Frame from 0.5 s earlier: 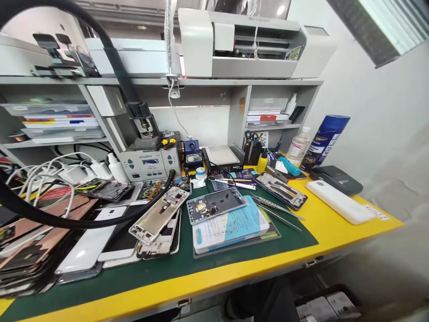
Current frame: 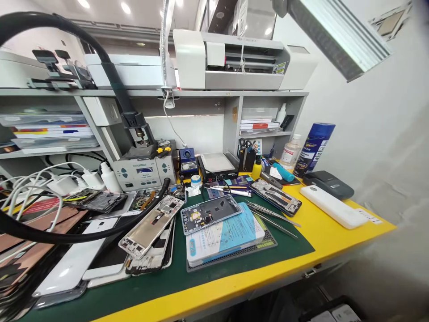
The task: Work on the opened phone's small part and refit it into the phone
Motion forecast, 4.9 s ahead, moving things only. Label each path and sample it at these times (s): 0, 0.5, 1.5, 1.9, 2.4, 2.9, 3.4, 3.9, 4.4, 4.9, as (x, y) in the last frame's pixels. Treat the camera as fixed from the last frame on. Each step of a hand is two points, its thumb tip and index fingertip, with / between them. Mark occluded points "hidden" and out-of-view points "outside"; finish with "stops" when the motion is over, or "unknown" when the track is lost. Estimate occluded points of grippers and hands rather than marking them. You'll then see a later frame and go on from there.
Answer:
opened blue-grey phone: (210, 213) (210, 213) (211, 213) (212, 213) (211, 212) (209, 211) (210, 213) (211, 220) (212, 223) (210, 226)

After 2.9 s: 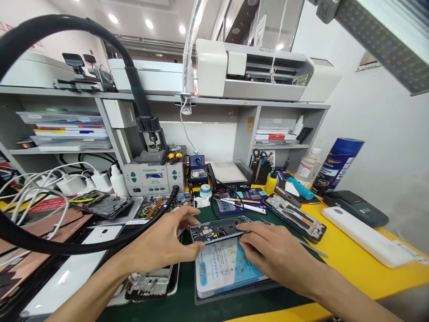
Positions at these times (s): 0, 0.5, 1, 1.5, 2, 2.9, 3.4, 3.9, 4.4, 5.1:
opened blue-grey phone: (221, 231) (225, 234) (227, 244) (226, 250) (226, 252) (230, 252) stops
left hand: (206, 243)/(200, 216) (204, 244)/(204, 223) (212, 253)/(223, 251) (215, 256)/(226, 255) (216, 256)/(229, 253) (212, 260)/(229, 242) (215, 258)/(232, 247) (213, 258)/(232, 251) (209, 260)/(227, 250) (208, 258)/(227, 247)
right hand: (246, 240)/(243, 246) (252, 240)/(247, 243) (257, 246)/(251, 255) (245, 242)/(245, 251) (242, 247)/(241, 260) (233, 235)/(238, 245) (235, 240)/(238, 252) (232, 238)/(235, 251) (226, 234)/(232, 245) (226, 236)/(234, 245)

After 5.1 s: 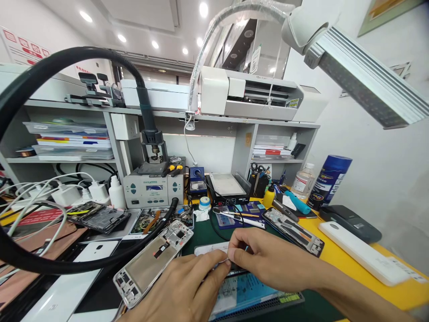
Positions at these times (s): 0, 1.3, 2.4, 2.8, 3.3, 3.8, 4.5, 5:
opened blue-grey phone: (233, 271) (234, 271) (229, 264) (230, 264) (232, 264) (232, 263) (230, 260) (229, 256)
left hand: (211, 276)/(229, 264) (211, 281)/(229, 263) (216, 274)/(227, 260) (217, 275)/(230, 270) (214, 275)/(231, 269) (216, 271)/(231, 266) (216, 269)/(229, 259) (214, 267)/(225, 255)
right hand: (228, 252)/(236, 262) (233, 254)/(241, 270) (244, 267)/(243, 280) (253, 272)/(248, 286) (245, 258)/(248, 277) (250, 265)/(236, 271) (243, 265)/(231, 267) (251, 259)/(239, 253)

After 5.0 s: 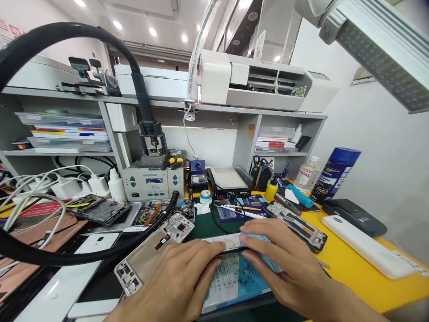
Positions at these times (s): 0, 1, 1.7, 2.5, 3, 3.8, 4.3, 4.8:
opened blue-grey phone: (231, 250) (232, 248) (227, 249) (228, 251) (231, 248) (234, 262) (233, 256) (227, 257)
left hand: (215, 261)/(227, 249) (216, 258)/(227, 248) (214, 256)/(226, 247) (215, 257)/(228, 247) (215, 258)/(229, 249) (216, 271)/(224, 272) (213, 282)/(226, 280) (211, 278)/(218, 241)
right hand: (254, 253)/(242, 248) (243, 238)/(239, 250) (230, 237)/(222, 250) (231, 246)/(232, 253) (224, 242)/(229, 244) (242, 273)/(241, 277) (247, 279)/(242, 287) (243, 273)/(236, 280)

